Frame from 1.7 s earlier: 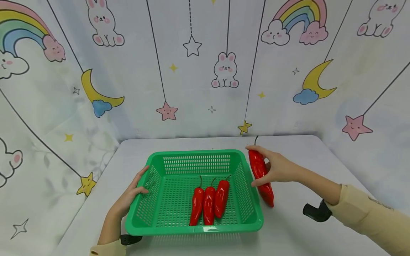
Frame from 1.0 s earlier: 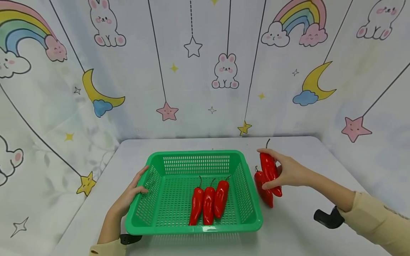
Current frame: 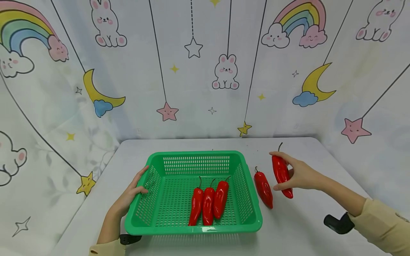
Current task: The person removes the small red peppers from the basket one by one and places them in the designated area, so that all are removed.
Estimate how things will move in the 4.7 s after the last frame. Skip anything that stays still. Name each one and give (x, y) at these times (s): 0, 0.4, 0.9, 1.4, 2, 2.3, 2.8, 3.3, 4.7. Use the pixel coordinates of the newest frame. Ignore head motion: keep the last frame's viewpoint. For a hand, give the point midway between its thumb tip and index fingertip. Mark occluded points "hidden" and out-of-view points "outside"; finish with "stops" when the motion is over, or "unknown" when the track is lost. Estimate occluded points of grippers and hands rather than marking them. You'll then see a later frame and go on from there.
red chili pepper: (282, 175) (283, 176) (283, 178) (282, 181) (280, 186) (278, 186) stops
right hand: (276, 171) (277, 173) (277, 175) (277, 178) (274, 183) stops

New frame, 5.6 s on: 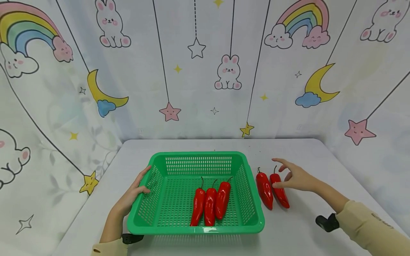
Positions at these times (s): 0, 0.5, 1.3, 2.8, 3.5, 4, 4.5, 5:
right hand: (275, 173) (269, 168) (250, 164) (216, 166) (200, 169) (194, 173) (192, 180) (191, 186)

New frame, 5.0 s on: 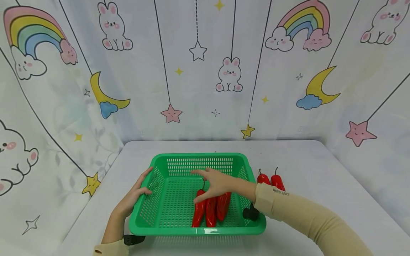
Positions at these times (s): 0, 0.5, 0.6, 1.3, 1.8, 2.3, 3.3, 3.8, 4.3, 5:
red chili pepper: (199, 208) (199, 208) (199, 208) (199, 208) (199, 208) (197, 206) (198, 203) (198, 199) (201, 193) (210, 185)
right hand: (192, 187) (193, 193) (193, 194) (191, 200) (190, 202) (191, 203) (192, 200) (192, 195) (194, 189) (204, 181)

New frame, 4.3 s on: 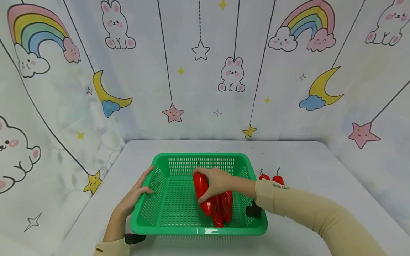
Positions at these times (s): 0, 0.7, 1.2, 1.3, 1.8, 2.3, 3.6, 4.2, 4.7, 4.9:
red chili pepper: (202, 193) (212, 185) (222, 184) (224, 183) (235, 181) (248, 178) (276, 174) (286, 175) (292, 175) (295, 176)
right hand: (196, 189) (205, 181) (215, 179) (217, 179) (229, 174) (242, 171) (271, 167) (282, 168) (289, 169) (291, 170)

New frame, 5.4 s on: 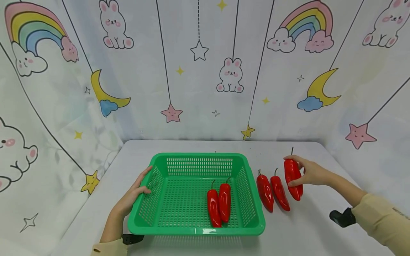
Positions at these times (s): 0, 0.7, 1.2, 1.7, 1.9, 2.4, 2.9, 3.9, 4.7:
red chili pepper: (293, 178) (291, 184) (288, 187) (286, 190) stops
right hand: (290, 173) (287, 181) (285, 185) (283, 188) (282, 188) (281, 187) (284, 181) (279, 161) (253, 161)

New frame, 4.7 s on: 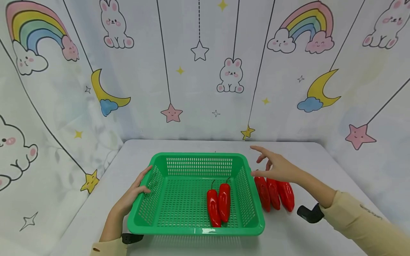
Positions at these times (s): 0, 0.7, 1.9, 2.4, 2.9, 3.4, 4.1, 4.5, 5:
right hand: (253, 161) (235, 166) (211, 182) (211, 190) (209, 196) (205, 203) (205, 206) (208, 207) (209, 204)

